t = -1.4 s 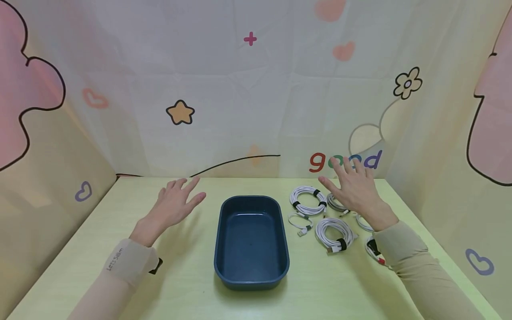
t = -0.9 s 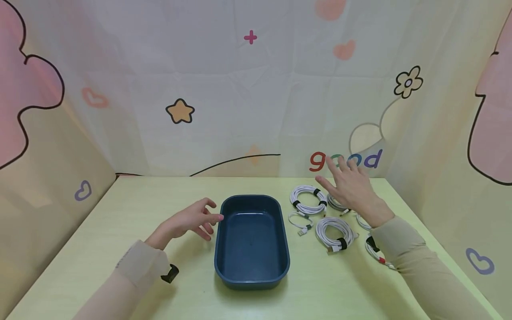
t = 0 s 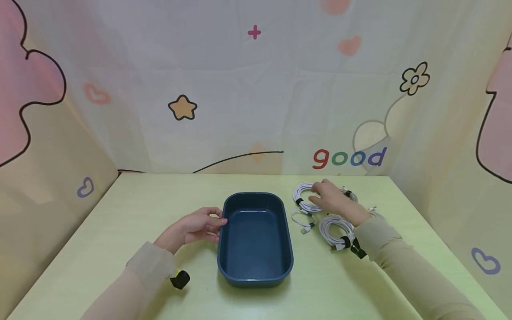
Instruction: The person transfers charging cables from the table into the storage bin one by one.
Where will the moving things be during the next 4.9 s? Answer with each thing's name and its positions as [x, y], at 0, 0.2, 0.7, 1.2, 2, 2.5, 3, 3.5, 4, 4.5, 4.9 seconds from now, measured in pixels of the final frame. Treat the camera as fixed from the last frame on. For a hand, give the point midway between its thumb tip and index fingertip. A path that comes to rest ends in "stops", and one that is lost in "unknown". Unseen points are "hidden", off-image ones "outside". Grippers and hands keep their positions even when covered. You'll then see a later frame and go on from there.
short thin white USB cable: [302, 221] [302, 221] [302, 221] [299, 222] [300, 221] [296, 209] [281, 204] [268, 204] [253, 206] [243, 221] [243, 221]
right hand: [310, 192] [309, 201] [309, 210] [306, 211] [306, 204] [302, 197] [288, 196] [275, 196] [263, 198] [257, 201] [278, 184]

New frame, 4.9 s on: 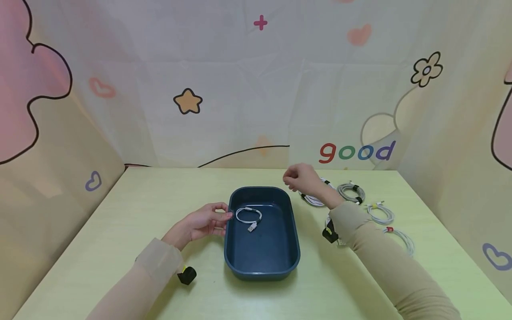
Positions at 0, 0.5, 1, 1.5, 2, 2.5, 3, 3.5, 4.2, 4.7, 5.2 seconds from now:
white cable coil with three black straps: [318, 192] [318, 192] [317, 191] [315, 193] [315, 194] [315, 194] [314, 192] [310, 185] [294, 186] [280, 193] [267, 202]
right hand: [285, 179] [322, 181] [323, 188] [324, 192] [324, 188] [323, 183] [323, 183] [320, 177] [306, 175] [292, 180] [279, 187]

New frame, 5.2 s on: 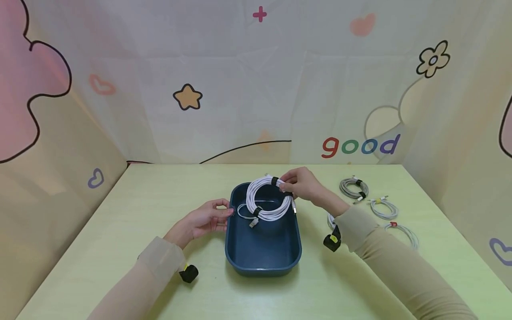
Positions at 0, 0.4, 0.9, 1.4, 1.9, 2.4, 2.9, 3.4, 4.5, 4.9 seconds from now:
white cable coil with three black straps: [268, 198] [266, 204] [264, 208] [262, 216] stops
white cable coil with one black strap: [345, 222] [345, 222] [345, 222] [345, 222] [345, 222] [345, 222] [348, 220] [347, 221] [329, 207] [320, 204]
right hand: [281, 183] [277, 188] [274, 190] [281, 185] [327, 192] [337, 203] [341, 205] [341, 206] [328, 196] [319, 192]

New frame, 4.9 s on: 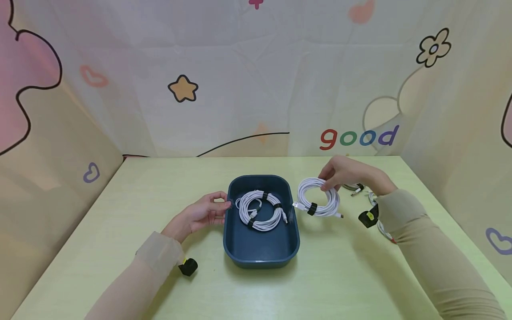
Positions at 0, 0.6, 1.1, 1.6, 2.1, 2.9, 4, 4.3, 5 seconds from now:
white cable coil with one black strap: [318, 197] [299, 199] [281, 206] [269, 217] [262, 226] [256, 241] stops
right hand: [317, 186] [298, 187] [282, 192] [269, 201] [264, 209] [323, 175] [392, 213] unknown

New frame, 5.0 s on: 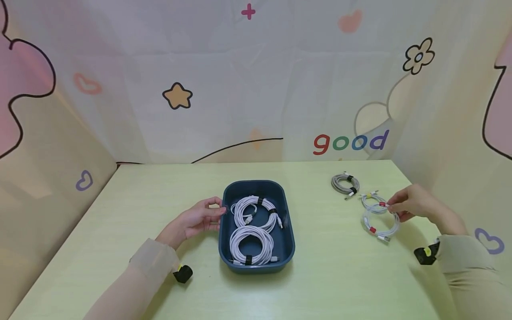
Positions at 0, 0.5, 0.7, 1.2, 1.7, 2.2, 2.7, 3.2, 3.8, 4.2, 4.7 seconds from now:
white cable coil with red straps: [382, 221] [364, 215] [359, 212] [345, 206] [334, 201] [323, 198] [308, 195] [296, 195] [282, 197] [271, 200] [263, 203]
right hand: [380, 205] [365, 201] [361, 199] [349, 193] [338, 189] [327, 185] [314, 184] [301, 183] [289, 184] [278, 186] [269, 189]

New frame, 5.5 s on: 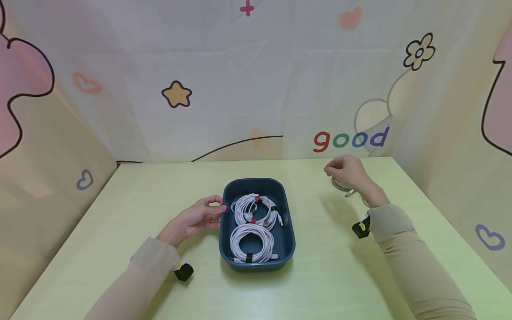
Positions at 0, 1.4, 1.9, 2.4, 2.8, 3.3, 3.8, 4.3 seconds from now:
small white cable coil with yellow strap: hidden [371, 201] [369, 199] [360, 195] [350, 189] [340, 186] [325, 184] [310, 184]
right hand: [323, 170] [375, 195] [372, 190] [361, 188] [351, 182] [341, 178] [327, 177] [312, 176]

